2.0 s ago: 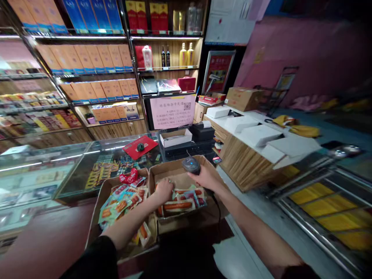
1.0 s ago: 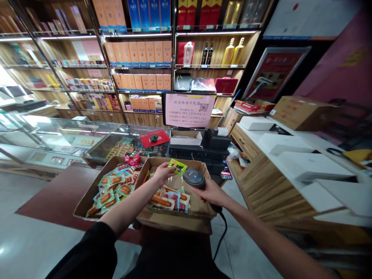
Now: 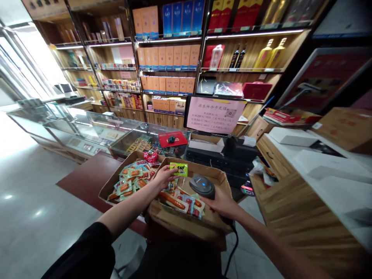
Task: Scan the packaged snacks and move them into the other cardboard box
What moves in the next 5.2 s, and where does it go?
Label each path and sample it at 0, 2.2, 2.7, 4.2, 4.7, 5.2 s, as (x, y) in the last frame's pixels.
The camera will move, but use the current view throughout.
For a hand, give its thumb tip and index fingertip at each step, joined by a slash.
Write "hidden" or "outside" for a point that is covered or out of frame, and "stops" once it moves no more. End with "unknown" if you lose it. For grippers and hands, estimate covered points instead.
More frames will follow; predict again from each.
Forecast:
gray barcode scanner: (202, 186) (219, 190) (218, 189) (215, 186) (209, 185) (203, 179)
small green snack packet: (179, 170) (148, 165) stops
small blue sausage packet: hidden (187, 193) (188, 194) (192, 172) (183, 170) (137, 168)
left hand: (179, 168)/(173, 168) (179, 190)/(183, 190) (181, 194)/(182, 189) (191, 174)/(189, 169) (185, 171)/(180, 169) (134, 167)/(131, 166)
right hand: (199, 196)/(201, 191) (215, 198)/(214, 194) (214, 199)/(213, 193) (211, 195)/(210, 185) (205, 195)/(204, 185) (200, 190)/(200, 184)

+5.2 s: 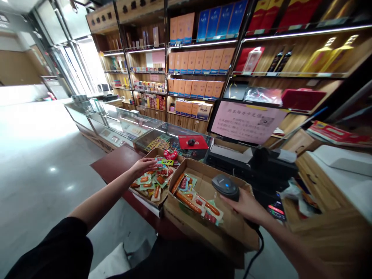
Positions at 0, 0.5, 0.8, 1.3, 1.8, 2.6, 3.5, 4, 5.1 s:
gray barcode scanner: (225, 186) (238, 195) (243, 201) (244, 200) (241, 194) (236, 200) (235, 193) (231, 186) (247, 202)
long yellow sausage packet: (210, 207) (210, 207) (214, 210) (210, 187) (209, 172) (208, 166) (183, 161) (164, 164) (164, 164)
left hand: (157, 161)/(154, 160) (210, 187)/(205, 182) (210, 219)/(214, 209) (211, 192)/(212, 192) (212, 166)/(209, 166) (210, 161)/(206, 161) (185, 156)/(182, 156) (159, 156)/(157, 156) (213, 202)/(214, 198)
right hand: (221, 196)/(221, 191) (233, 205)/(233, 193) (238, 210)/(238, 200) (238, 209)/(238, 199) (236, 204)/(235, 191) (231, 211)/(229, 194) (230, 202)/(228, 191) (226, 195)/(226, 186) (241, 213)/(241, 199)

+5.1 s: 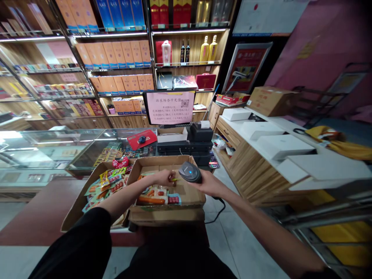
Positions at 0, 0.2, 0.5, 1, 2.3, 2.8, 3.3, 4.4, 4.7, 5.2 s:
gray barcode scanner: (190, 172) (190, 172) (193, 172) (193, 173) (174, 173) (173, 169) (182, 171) (188, 171) (179, 172) (174, 172)
small green snack packet: (174, 179) (175, 175) (174, 186) (178, 186) (153, 163) (118, 172) stops
small blue sausage packet: (173, 200) (173, 200) (173, 200) (173, 200) (173, 200) (173, 200) (173, 200) (161, 164) (154, 161) (151, 165)
left hand: (172, 186)/(172, 182) (174, 182)/(170, 178) (171, 175)/(169, 173) (178, 192)/(177, 184) (151, 163)/(146, 162) (101, 174)/(98, 174) (154, 173)/(151, 170) (166, 163)/(163, 163) (155, 159)/(153, 159) (151, 165)/(145, 164)
right hand: (189, 183)/(186, 172) (189, 183)/(187, 172) (192, 182)/(190, 172) (191, 183)/(190, 174) (176, 183)/(171, 173) (173, 179)/(171, 172) (183, 181)/(180, 172) (188, 181)/(186, 171) (179, 182)/(176, 172) (175, 182)/(171, 171)

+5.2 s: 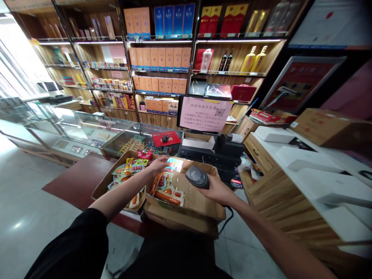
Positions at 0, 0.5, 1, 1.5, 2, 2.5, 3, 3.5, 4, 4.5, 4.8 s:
gray barcode scanner: (197, 177) (195, 177) (189, 176) (203, 180) (212, 187) (212, 185) (212, 186) (211, 185) (210, 186) (208, 186) (203, 175)
small blue sausage packet: (174, 164) (161, 160) (130, 178) (130, 178) (130, 178) (130, 178) (130, 178) (130, 178) (130, 178) (130, 178) hidden
small yellow snack packet: (178, 195) (178, 195) (178, 195) (178, 195) (179, 192) (188, 178) (185, 171) (186, 171) (187, 169) (182, 168) (142, 159)
left hand: (176, 164)/(170, 162) (160, 158)/(156, 158) (129, 160)/(127, 160) (176, 176)/(172, 173) (178, 198)/(179, 192) (187, 179)/(184, 177) (185, 176)/(183, 172) (190, 172)/(184, 166) (188, 171)/(184, 166) (184, 171)/(178, 165) (146, 160)/(142, 159)
right hand: (197, 188)/(194, 176) (194, 187)/(192, 177) (189, 185)/(186, 177) (200, 190)/(198, 179) (210, 197)/(209, 187) (210, 196)/(209, 185) (211, 197)/(209, 186) (210, 196)/(208, 184) (209, 197)/(206, 184) (208, 196)/(205, 185) (202, 185)/(200, 177)

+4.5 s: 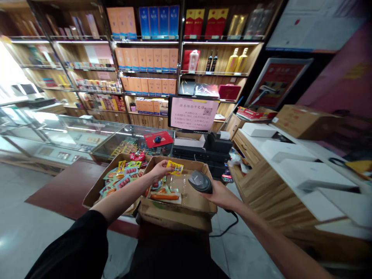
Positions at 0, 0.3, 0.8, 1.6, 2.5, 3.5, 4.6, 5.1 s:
gray barcode scanner: (200, 182) (195, 173) (185, 172) (195, 179) (216, 188) (183, 173) (220, 191) (215, 184)
small yellow snack packet: (175, 167) (134, 161) hidden hidden hidden hidden hidden hidden
long yellow sausage packet: (149, 184) (149, 184) (149, 184) (162, 176) (185, 167) (124, 188) stops
small blue sausage packet: hidden (165, 184) (165, 184) (165, 184) (165, 184) (165, 184) (181, 190) (180, 171)
left hand: (176, 170)/(171, 165) (138, 162)/(134, 161) (145, 168)/(143, 166) (163, 179)/(165, 171) (183, 163)/(180, 162) (107, 161)/(105, 163) (178, 191)/(184, 187) (184, 172)/(181, 166)
right hand: (200, 192)/(197, 182) (194, 182)/(192, 175) (182, 180)/(183, 172) (192, 188)/(192, 178) (217, 200)/(211, 188) (182, 182)/(180, 172) (216, 200)/(217, 191) (215, 195)/(211, 182)

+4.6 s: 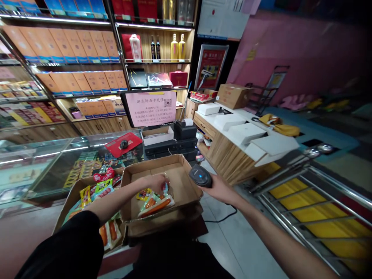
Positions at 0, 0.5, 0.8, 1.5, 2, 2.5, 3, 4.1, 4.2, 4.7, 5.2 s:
gray barcode scanner: (201, 176) (195, 172) (191, 177) (181, 181) (164, 171) (175, 175) (194, 176) (201, 176) (200, 177) (197, 179) (178, 175)
small blue sausage packet: (166, 187) (158, 168) (152, 172) (119, 180) hidden hidden hidden hidden hidden hidden hidden
small green snack packet: hidden hidden hidden hidden (149, 188) (149, 188) (157, 188) (168, 171) (170, 172) (170, 173) (115, 184)
left hand: (164, 193)/(168, 186) (164, 172)/(159, 167) (162, 180)/(157, 176) (124, 192)/(117, 190) (80, 201)/(76, 199) (148, 181)/(147, 176) (161, 192)/(160, 183) (172, 169)/(168, 168) (174, 172)/(168, 168) (170, 174)/(163, 172) (117, 183)/(112, 182)
right hand: (200, 186)/(198, 177) (198, 182)/(191, 172) (196, 188)/(188, 179) (187, 190)/(177, 180) (164, 181)/(162, 171) (174, 185)/(173, 174) (193, 187)/(191, 176) (205, 187)/(197, 176) (205, 187)/(196, 176) (202, 190)/(191, 179) (180, 185)/(173, 174)

